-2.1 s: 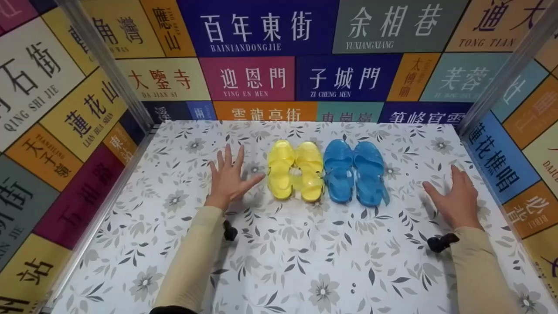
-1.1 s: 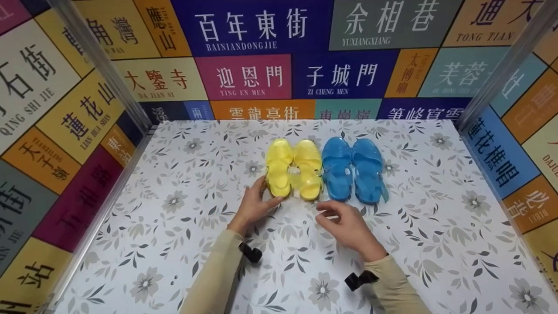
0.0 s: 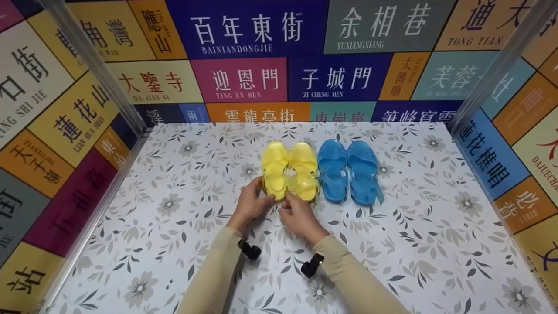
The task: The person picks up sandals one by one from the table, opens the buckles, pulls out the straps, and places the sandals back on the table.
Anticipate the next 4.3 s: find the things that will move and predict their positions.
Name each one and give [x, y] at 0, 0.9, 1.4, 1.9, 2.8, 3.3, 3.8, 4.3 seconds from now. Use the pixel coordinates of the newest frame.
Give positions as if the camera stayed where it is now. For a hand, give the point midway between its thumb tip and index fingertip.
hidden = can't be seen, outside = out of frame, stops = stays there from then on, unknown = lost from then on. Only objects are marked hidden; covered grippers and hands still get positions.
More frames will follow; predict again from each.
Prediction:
yellow plastic sandal: [275, 172] [274, 179] [273, 184] [273, 193] [271, 206] stops
left hand: [275, 181] [272, 191] [272, 197] [272, 206] [268, 222] [263, 217] [263, 216] [260, 213]
right hand: [288, 195] [284, 201] [283, 207] [283, 214] [282, 231] [286, 200] [257, 208] [264, 208]

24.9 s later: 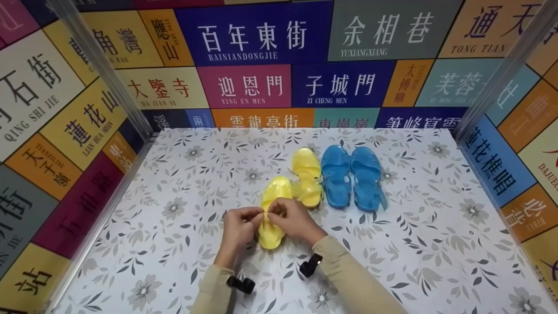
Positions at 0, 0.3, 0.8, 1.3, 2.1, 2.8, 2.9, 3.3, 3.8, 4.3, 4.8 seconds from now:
left hand: [269, 209] [270, 209] [269, 210] [271, 209] [267, 209] [266, 206] [266, 206] [264, 214] [269, 224] [270, 228] [272, 231]
right hand: [274, 210] [270, 210] [273, 211] [271, 210] [273, 211] [271, 206] [273, 205] [283, 206] [295, 214] [284, 239] [281, 244]

